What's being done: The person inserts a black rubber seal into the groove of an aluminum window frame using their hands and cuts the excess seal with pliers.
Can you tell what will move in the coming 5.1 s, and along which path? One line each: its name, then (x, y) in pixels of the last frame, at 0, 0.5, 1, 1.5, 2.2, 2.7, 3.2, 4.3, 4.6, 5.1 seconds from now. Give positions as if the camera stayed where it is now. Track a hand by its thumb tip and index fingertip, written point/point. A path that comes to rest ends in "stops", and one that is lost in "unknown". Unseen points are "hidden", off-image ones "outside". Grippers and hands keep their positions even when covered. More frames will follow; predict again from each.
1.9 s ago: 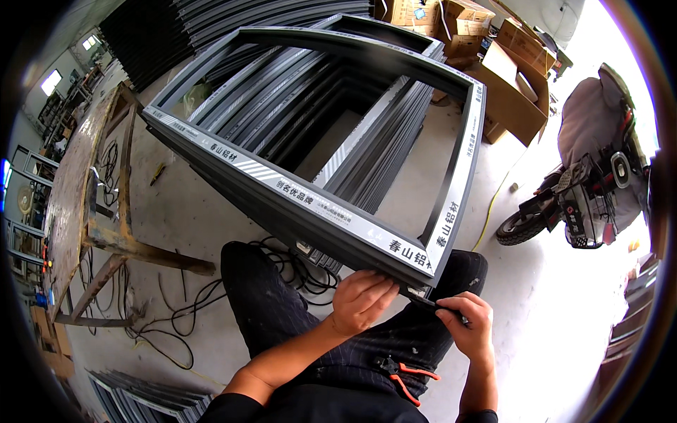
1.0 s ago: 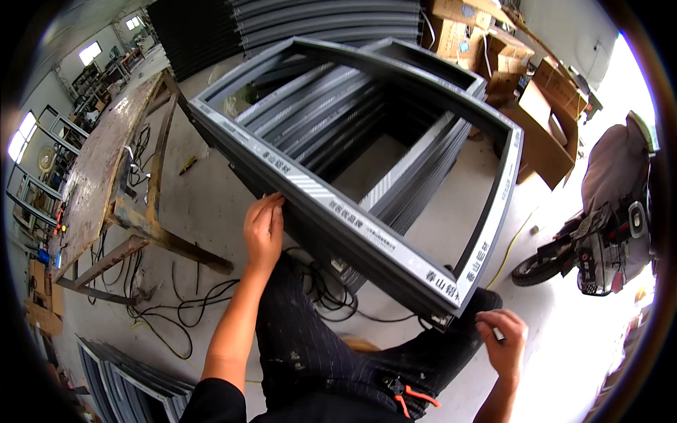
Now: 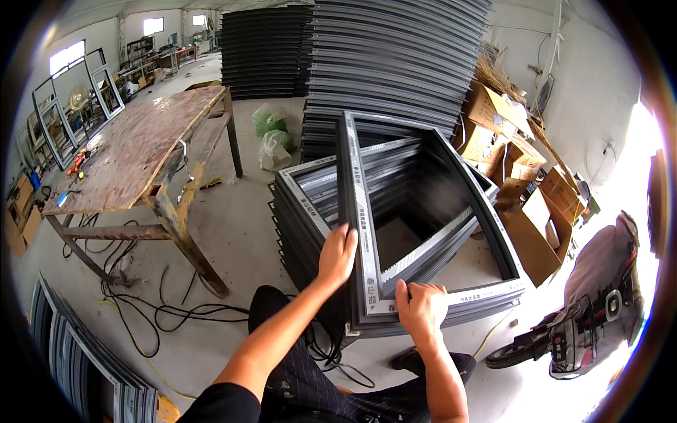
black rubber seal strip: (347, 338) (337, 331) (338, 336) (334, 325) (335, 324) (341, 330) (341, 333) (338, 330) (337, 328) (350, 343)
orange-handled pliers: outside outside (367, 417) (399, 401) (375, 401) (385, 371) (368, 343) (390, 399) (373, 416) (377, 407)
left hand: (354, 233)/(348, 228) (329, 332)/(343, 340) (338, 336)/(343, 345) (333, 307)/(338, 308) (342, 288)/(342, 298) (338, 339)/(345, 347) (343, 343)/(345, 348) (338, 341)/(340, 349) (334, 340)/(339, 341) (335, 331)/(340, 328)
right hand: (403, 284)/(411, 299) (406, 320)/(413, 307) outside/(370, 409) (415, 385)/(400, 383) (388, 401)/(379, 403) (384, 391)/(380, 374) (380, 364)/(372, 340) (394, 415)/(394, 392) outside/(383, 407) (350, 366)/(364, 356)

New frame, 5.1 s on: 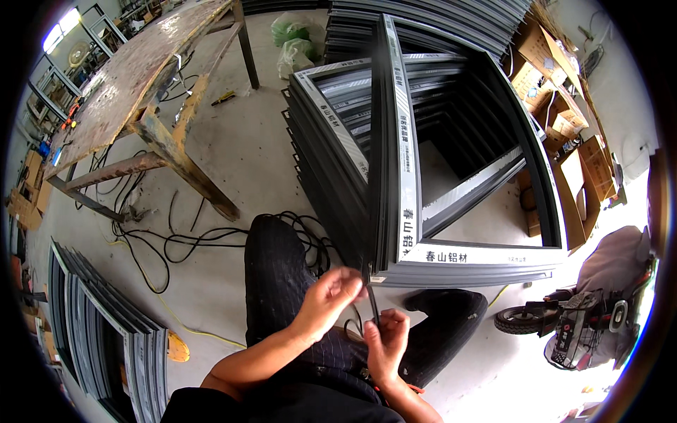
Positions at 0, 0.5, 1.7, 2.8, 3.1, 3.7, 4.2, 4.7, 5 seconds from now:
grey aluminum window frame: (463, 153) (463, 153) (463, 153) (463, 153) (463, 153) (460, 154) (407, 162) (405, 151) (404, 149)
black rubber seal strip: (372, 301) (360, 303) (389, 289) (395, 286) (399, 285) (468, 276) (347, 252) (446, 329) (448, 322)
left hand: (356, 282)/(361, 277) (368, 261)/(367, 264) (372, 293)/(372, 295) (383, 284)/(389, 293) (387, 284)/(393, 292) (391, 284)/(401, 302) (243, 167)/(249, 179) (257, 128)/(258, 141) (257, 131)/(263, 143)
right hand: (367, 324)/(384, 313) (361, 329)/(347, 330) (408, 296)/(409, 287) (410, 296)/(405, 288) (411, 295)/(405, 286) (526, 248)/(527, 235) (373, 250)/(376, 224) (454, 344)/(467, 334) (460, 337)/(467, 329)

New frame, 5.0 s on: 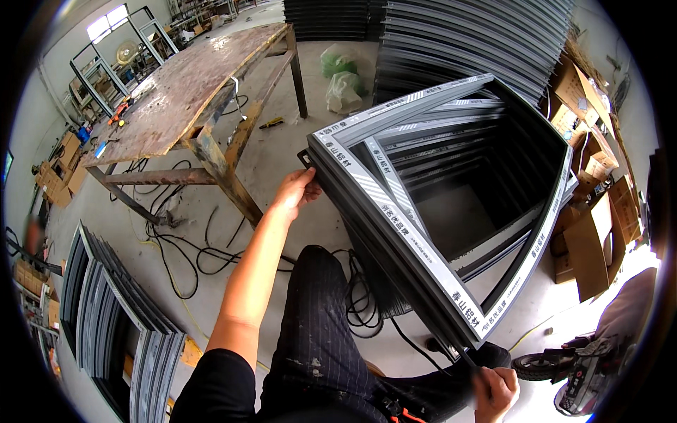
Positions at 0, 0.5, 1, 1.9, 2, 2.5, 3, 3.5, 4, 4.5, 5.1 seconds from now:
black rubber seal strip: (470, 363) (473, 362) (469, 363) (465, 367) (465, 368) (465, 366) (462, 368) (457, 367) stops
left hand: (312, 166)/(316, 178) (322, 175)/(332, 189) (321, 181)/(325, 196) (352, 220)/(361, 238) (354, 222)/(364, 241) (383, 257)/(384, 267) (368, 239)/(367, 252) (394, 277)/(390, 295) (422, 312)/(418, 328) (414, 305)/(413, 316) (426, 322)/(427, 335)
right hand: (477, 377)/(485, 370) (476, 372)/(483, 364) (471, 373)/(477, 365) (465, 380)/(474, 370) (464, 381)/(474, 371) unknown

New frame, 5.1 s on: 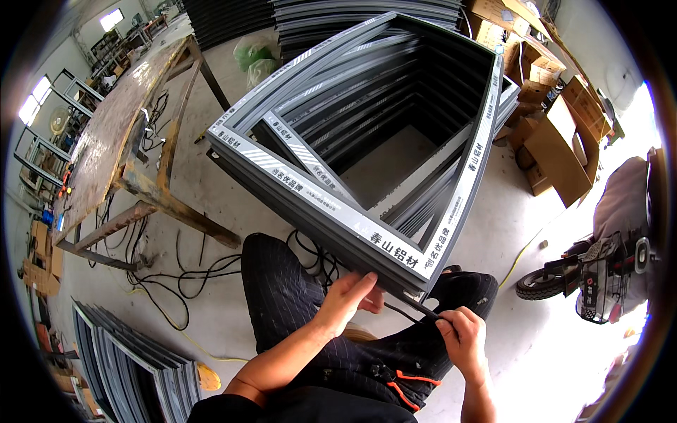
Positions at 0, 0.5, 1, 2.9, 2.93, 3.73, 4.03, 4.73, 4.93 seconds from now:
grey aluminum window frame: (370, 148) (339, 130) stops
black rubber seal strip: (425, 311) (425, 307) (436, 308) (313, 312) (314, 313) (292, 302) (295, 297) (295, 303) (294, 303)
orange-handled pliers: (403, 384) (403, 384) (403, 384) (377, 374) (380, 374) (410, 335) (366, 322) (305, 305) (298, 305)
left hand: (372, 276)/(385, 289) (401, 295)/(407, 303) (286, 214)/(304, 225) (297, 308)/(309, 302) (303, 314)/(311, 307) (290, 313)/(298, 310) (295, 308)/(308, 310) (293, 309)/(297, 312) (293, 310)/(295, 313)
right hand: (439, 323)/(444, 319) (439, 319)/(445, 315) (459, 295)/(465, 284) (370, 357)/(366, 338) (378, 357)/(373, 341) (412, 336)/(405, 325) (373, 337)/(366, 312) (336, 320)/(325, 294) (334, 318)/(321, 293)

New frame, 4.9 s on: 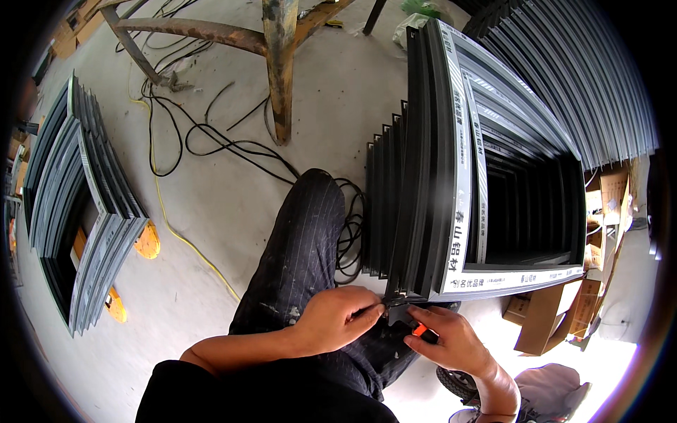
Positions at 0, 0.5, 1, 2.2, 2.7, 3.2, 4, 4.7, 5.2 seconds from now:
grey aluminum window frame: (500, 171) (500, 171) (500, 171) (500, 171) (500, 171) (500, 171) (495, 185) (506, 185) (484, 170)
black rubber seal strip: (383, 304) (384, 296) (376, 298) (379, 316) (410, 300) (411, 298) (496, 287) (441, 202) (552, 377)
orange-handled pliers: (415, 326) (429, 334) (376, 385) stops
left hand: (380, 312)/(373, 311) (376, 307)/(372, 307) (373, 306)/(373, 295) (385, 282)/(380, 287) (388, 289)/(386, 296) (396, 293)/(391, 300) (383, 292)/(381, 285) (309, 56)/(310, 67) (318, 52)/(318, 62)
right hand: (411, 342)/(410, 310) (420, 345)/(430, 323) (387, 365)/(406, 348) (386, 339)/(385, 329) (429, 307)/(434, 300) (426, 303)/(431, 300) (557, 259)/(561, 259) (501, 227)/(509, 222) (552, 394)/(558, 389)

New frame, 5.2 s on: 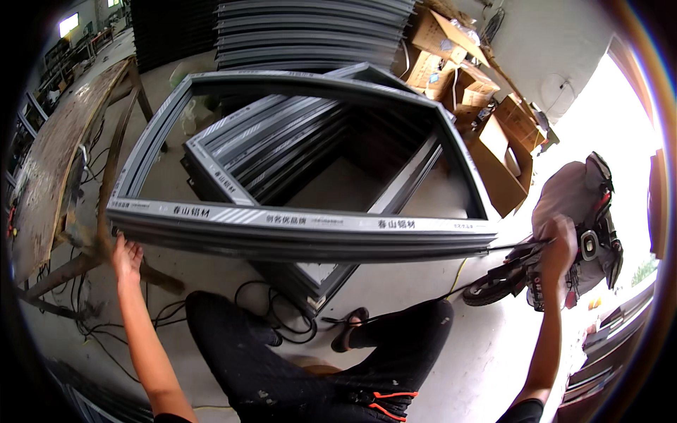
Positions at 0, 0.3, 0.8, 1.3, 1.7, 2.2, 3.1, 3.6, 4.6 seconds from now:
grey aluminum window frame: (305, 159) (303, 156) (282, 170) (254, 175) (268, 169) (250, 175) (263, 169) (264, 170) (277, 179)
black rubber seal strip: (508, 247) (427, 250) (461, 246) (405, 234) (410, 223) (395, 232) (394, 230) (391, 230) (433, 292)
left hand: (118, 233)/(126, 237) (116, 237)/(123, 241) (129, 234)/(134, 239) (144, 235)/(150, 242) (164, 239)/(174, 247) (115, 235)/(119, 239) (206, 245)/(214, 256) (200, 236)/(210, 241) (192, 217)/(202, 225)
right hand: (551, 229)/(551, 220) (508, 237)/(507, 220) (507, 237)/(508, 231) (477, 215)/(481, 215) (477, 209)/(478, 211) (476, 209)/(477, 209) (471, 213)/(473, 211) (462, 224)/(463, 220) (446, 291)/(450, 285)

